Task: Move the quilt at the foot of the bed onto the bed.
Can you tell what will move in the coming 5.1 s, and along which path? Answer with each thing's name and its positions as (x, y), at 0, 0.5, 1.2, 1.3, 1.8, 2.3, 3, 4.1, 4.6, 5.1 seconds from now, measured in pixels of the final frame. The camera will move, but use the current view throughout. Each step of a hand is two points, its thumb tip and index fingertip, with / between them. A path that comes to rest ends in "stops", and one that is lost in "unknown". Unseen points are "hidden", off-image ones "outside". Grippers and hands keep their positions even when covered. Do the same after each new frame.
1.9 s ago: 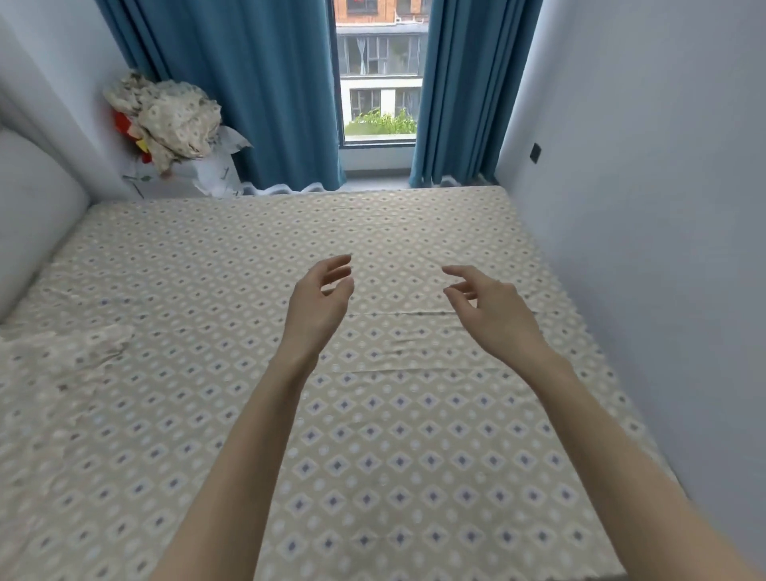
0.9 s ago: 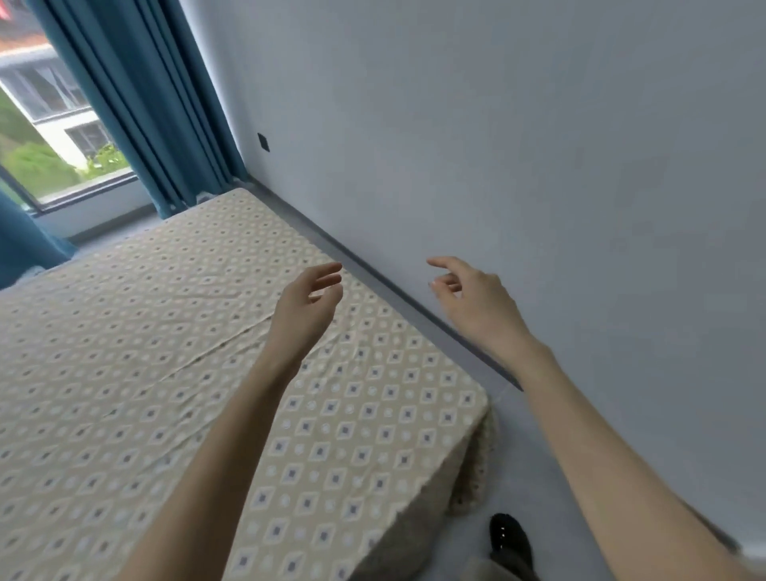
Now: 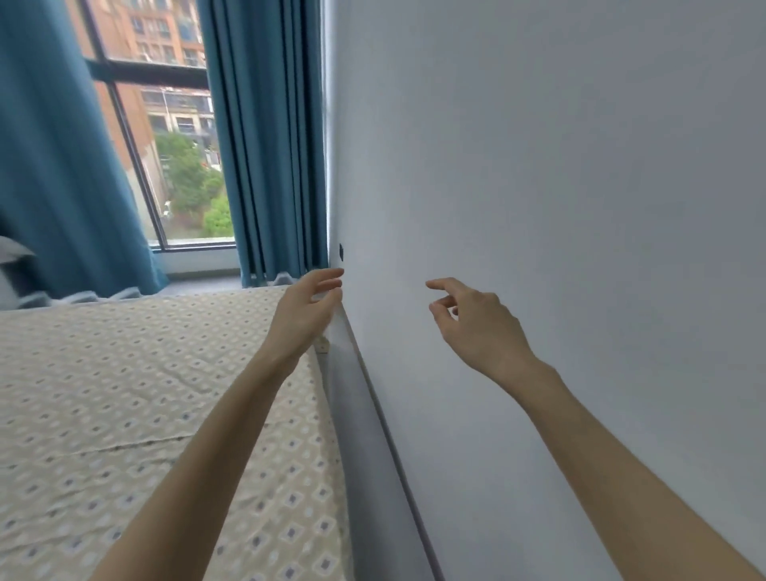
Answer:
left hand: (341, 284)/(345, 263) (283, 202)/(285, 189) (270, 152)/(270, 145) (271, 151)/(271, 145) (243, 129)/(241, 126) (198, 128)/(195, 124) (84, 129)/(76, 126) outside outside outside
right hand: (438, 297)/(426, 278) (345, 189)/(339, 178) (302, 137)/(297, 133) (299, 138)/(295, 134) (274, 128)/(270, 125) (221, 122)/(214, 120) (104, 115)/(92, 114) outside outside outside

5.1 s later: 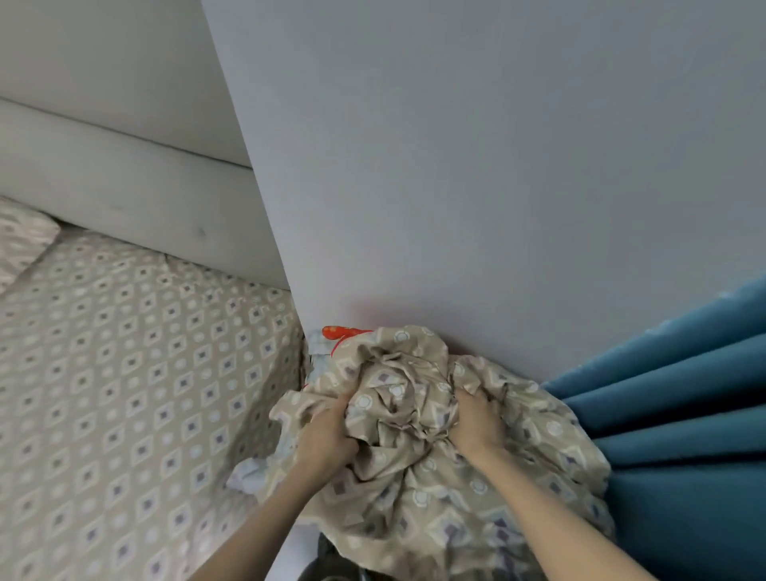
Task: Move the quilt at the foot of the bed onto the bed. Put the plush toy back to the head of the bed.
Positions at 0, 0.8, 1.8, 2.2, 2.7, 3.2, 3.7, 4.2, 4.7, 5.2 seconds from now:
beige diamond-patterned quilt: (425, 449) (303, 537) outside stops
large red plush dog with black ears: hidden hidden hidden hidden (444, 434) (444, 434) (453, 422) (449, 431) (420, 442) (65, 410)
small red plush toy with yellow collar: (342, 335) (342, 335) (342, 335) (342, 335) (342, 335) (342, 335) (372, 372) (364, 380) (262, 401) outside
left hand: (350, 441)/(356, 384) outside unknown
right hand: (462, 420)/(451, 395) (149, 527)/(248, 332) unknown

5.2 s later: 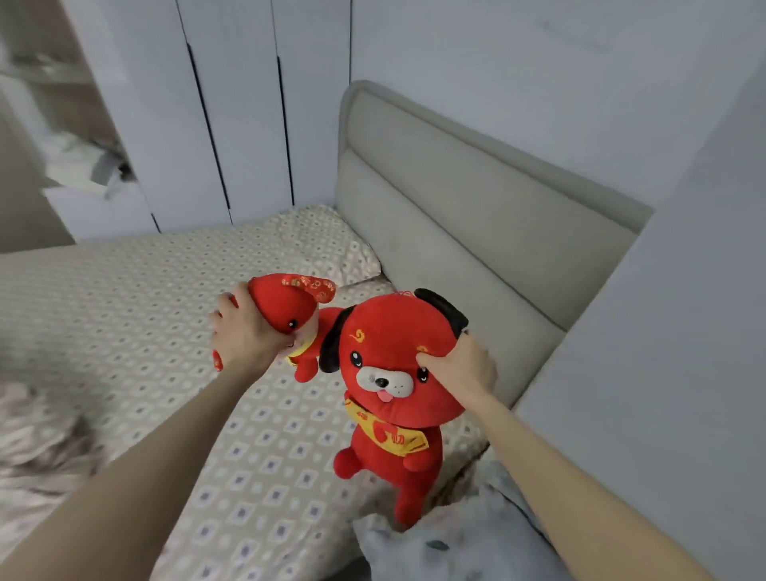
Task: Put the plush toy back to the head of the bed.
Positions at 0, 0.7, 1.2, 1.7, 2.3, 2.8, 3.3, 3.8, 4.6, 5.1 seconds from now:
large red plush dog with black ears: (393, 389) (336, 260) (366, 236) (375, 253) stops
small red plush toy with yellow collar: (293, 323) (216, 272) (279, 238) (299, 268) (303, 254) (303, 243) (320, 240) (331, 280) (330, 283) (327, 288)
left hand: (298, 340)/(247, 293) (204, 249)/(194, 282) (276, 213)/(268, 240) (302, 236)/(289, 262) (306, 228)/(274, 232) (300, 224)/(302, 192) (311, 214)/(316, 190) (295, 231)/(295, 224) (305, 242)/(304, 237) (302, 245)/(300, 243)
right hand: (416, 351)/(444, 347) (347, 227)/(371, 246) (367, 204)/(386, 210) (372, 228)/(384, 231) (371, 229)/(386, 223) (319, 210)/(318, 201) (328, 213)/(335, 207) (334, 256)/(348, 257) (332, 258)/(346, 255) (343, 263)/(347, 258)

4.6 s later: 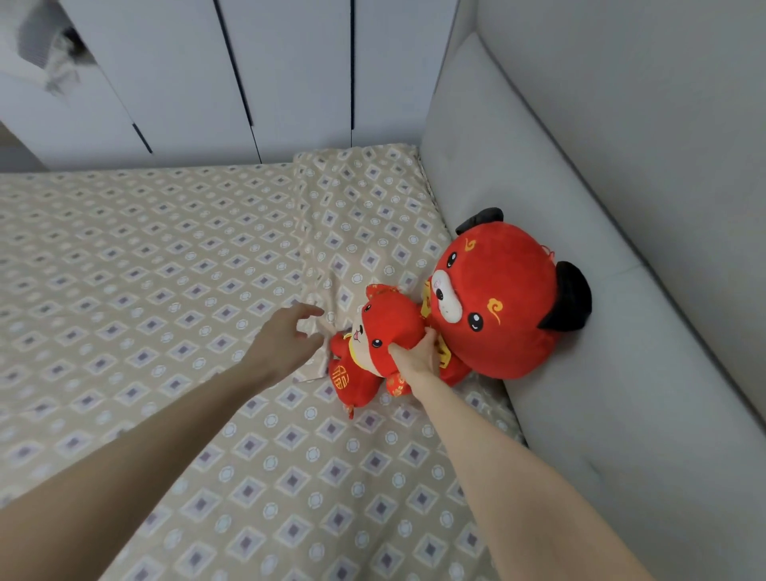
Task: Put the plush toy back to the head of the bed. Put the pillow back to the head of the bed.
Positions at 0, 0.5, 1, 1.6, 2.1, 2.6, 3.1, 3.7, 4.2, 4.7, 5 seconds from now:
left hand: (319, 333)/(324, 308) (312, 341)/(312, 320) (308, 332)/(310, 312) (296, 325)/(300, 308) (297, 325)/(305, 302) (12, 446)/(70, 367) unknown
right hand: (387, 346)/(419, 328) (409, 362)/(421, 340) (397, 343)/(428, 325) (379, 367)/(376, 295) (381, 355)/(378, 292) (331, 389)/(335, 333) unknown

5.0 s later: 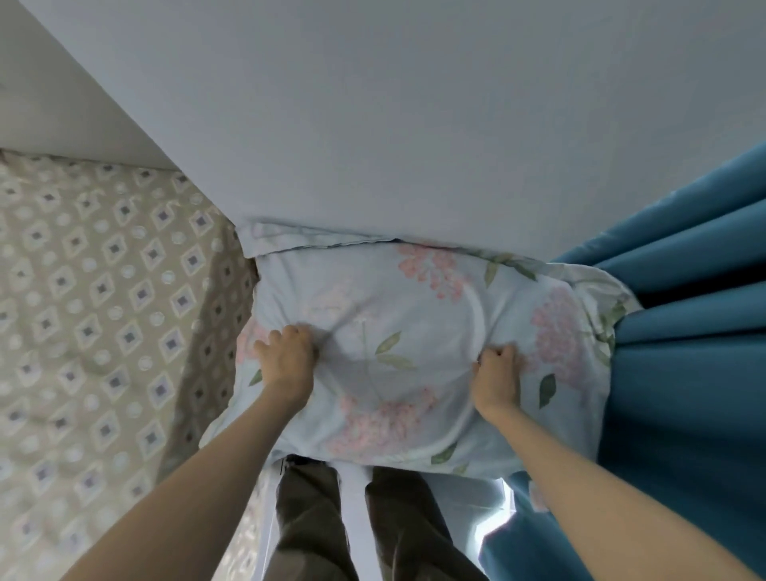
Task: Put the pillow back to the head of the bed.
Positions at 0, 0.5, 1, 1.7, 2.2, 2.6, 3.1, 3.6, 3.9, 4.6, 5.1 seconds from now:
light blue floral pillow: (413, 353) (399, 361) (146, 444) (75, 463) (159, 438) (127, 438) (128, 437) (86, 471) outside outside outside
left hand: (297, 347)/(301, 332) (224, 386)/(234, 382) outside outside outside outside outside outside outside outside outside
right hand: (483, 361)/(485, 359) (472, 336)/(465, 328) outside outside outside outside outside outside outside outside outside

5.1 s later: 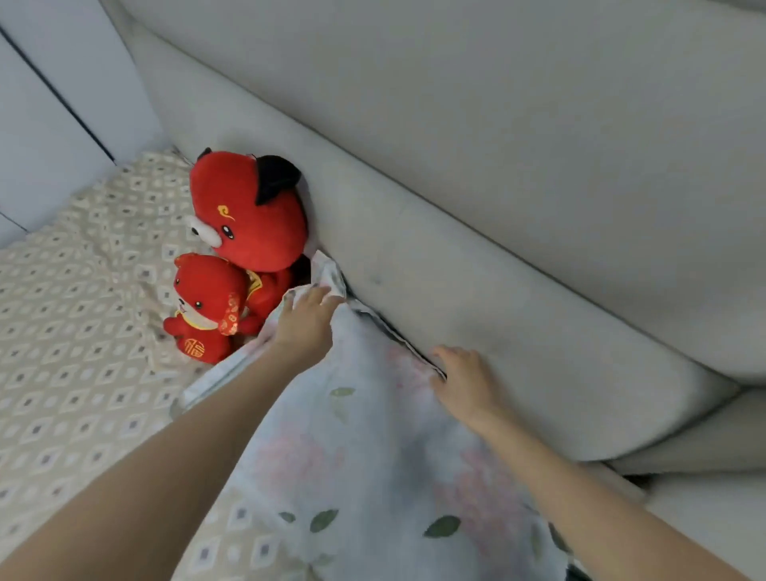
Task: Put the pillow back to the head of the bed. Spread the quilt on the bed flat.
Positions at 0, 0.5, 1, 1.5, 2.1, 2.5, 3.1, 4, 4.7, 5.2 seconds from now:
light blue floral pillow: (383, 449) (380, 452) (380, 458) (381, 490) outside outside outside hidden hidden hidden
left hand: (321, 322)/(342, 293) (307, 454)/(262, 446) (324, 493)/(294, 487) (356, 562)/(337, 540) outside unknown
right hand: (431, 372)/(429, 352) (428, 423)/(449, 398) (461, 419)/(479, 410) (500, 488)/(508, 461) outside unknown

